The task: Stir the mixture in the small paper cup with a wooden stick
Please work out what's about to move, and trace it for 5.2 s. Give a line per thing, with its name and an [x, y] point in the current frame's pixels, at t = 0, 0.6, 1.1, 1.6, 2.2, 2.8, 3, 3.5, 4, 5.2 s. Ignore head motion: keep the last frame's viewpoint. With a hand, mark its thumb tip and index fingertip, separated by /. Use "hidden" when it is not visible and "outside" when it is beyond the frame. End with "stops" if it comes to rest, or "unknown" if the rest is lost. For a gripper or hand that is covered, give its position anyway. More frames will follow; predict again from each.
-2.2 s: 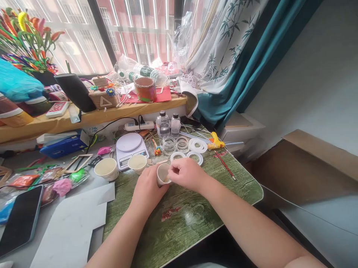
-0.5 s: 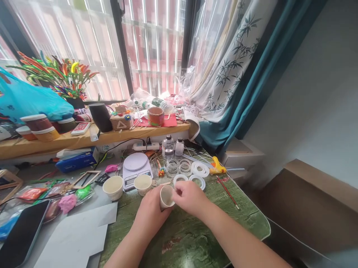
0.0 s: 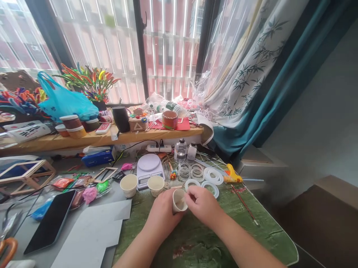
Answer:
wooden stirring stick: [183, 199] [184, 205] [185, 195] [184, 201] [184, 199] [188, 201] [188, 199] [188, 195] [187, 202] [186, 192]
right hand: [186, 195]/[192, 203] [187, 199]/[193, 206] [189, 195]/[195, 202] [187, 195]/[193, 201] [187, 194]/[193, 200] stops

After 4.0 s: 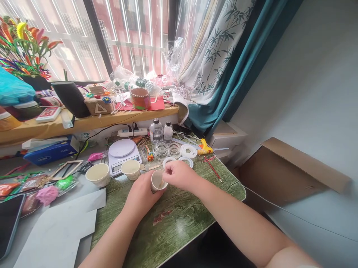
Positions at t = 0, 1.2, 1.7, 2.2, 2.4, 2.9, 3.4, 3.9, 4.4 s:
wooden stirring stick: [162, 181] [160, 172] [157, 176] [159, 175] [160, 176] [158, 184] stops

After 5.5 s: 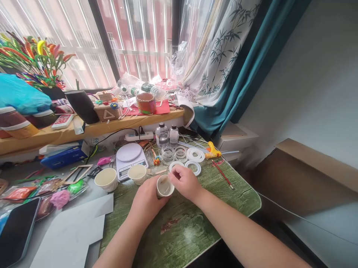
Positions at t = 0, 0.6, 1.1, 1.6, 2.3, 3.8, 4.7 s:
wooden stirring stick: [166, 180] [165, 172] [166, 173] [166, 180] stops

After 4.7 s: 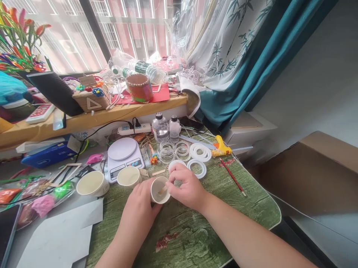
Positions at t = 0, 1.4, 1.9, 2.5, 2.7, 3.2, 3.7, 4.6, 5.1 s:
right hand: [168, 181]/[172, 187] [169, 185]/[174, 190] [170, 183]/[176, 190] [166, 187]/[171, 195] [167, 189]/[172, 195] [167, 182]/[171, 188] [169, 176]/[170, 182] [168, 184]/[171, 192] [168, 184]/[169, 189]

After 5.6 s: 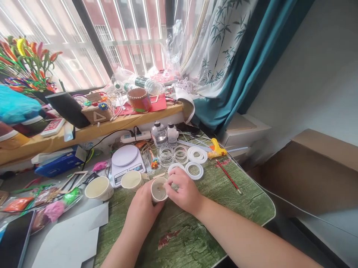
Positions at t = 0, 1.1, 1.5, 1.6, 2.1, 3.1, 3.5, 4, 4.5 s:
right hand: [167, 185]/[170, 189] [168, 186]/[171, 191] [169, 185]/[174, 190] [169, 184]/[173, 189] [165, 182]/[171, 189] [167, 182]/[175, 188] [168, 182]/[177, 188] [167, 183]/[177, 190] [165, 186]/[174, 195]

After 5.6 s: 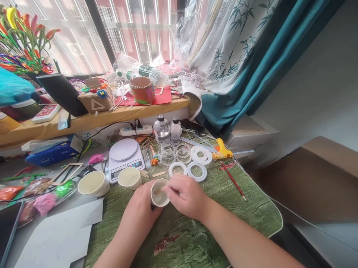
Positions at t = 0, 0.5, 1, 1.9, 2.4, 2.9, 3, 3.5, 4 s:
small white paper cup: [161, 193] [161, 193] [162, 194] [167, 199] [163, 196] [162, 192] [159, 191] [161, 190] [164, 191]
wooden stirring stick: [161, 191] [167, 190] [162, 186] [168, 203] [165, 200] [166, 192] [163, 195] [166, 193] [169, 184]
left hand: [160, 201]/[162, 184] [159, 202]/[163, 184] [160, 202]/[163, 184] [166, 212]/[167, 196] [158, 205]/[162, 188] [158, 201]/[160, 183] [157, 201]/[160, 183] [160, 199]/[160, 180] [160, 197]/[161, 181]
right hand: [168, 189]/[179, 197] [171, 183]/[176, 191] [168, 188]/[165, 188] [172, 199]/[182, 212] [168, 197]/[175, 207] [171, 191]/[182, 201] [170, 191]/[180, 200] [169, 185]/[179, 191] [173, 185]/[183, 192]

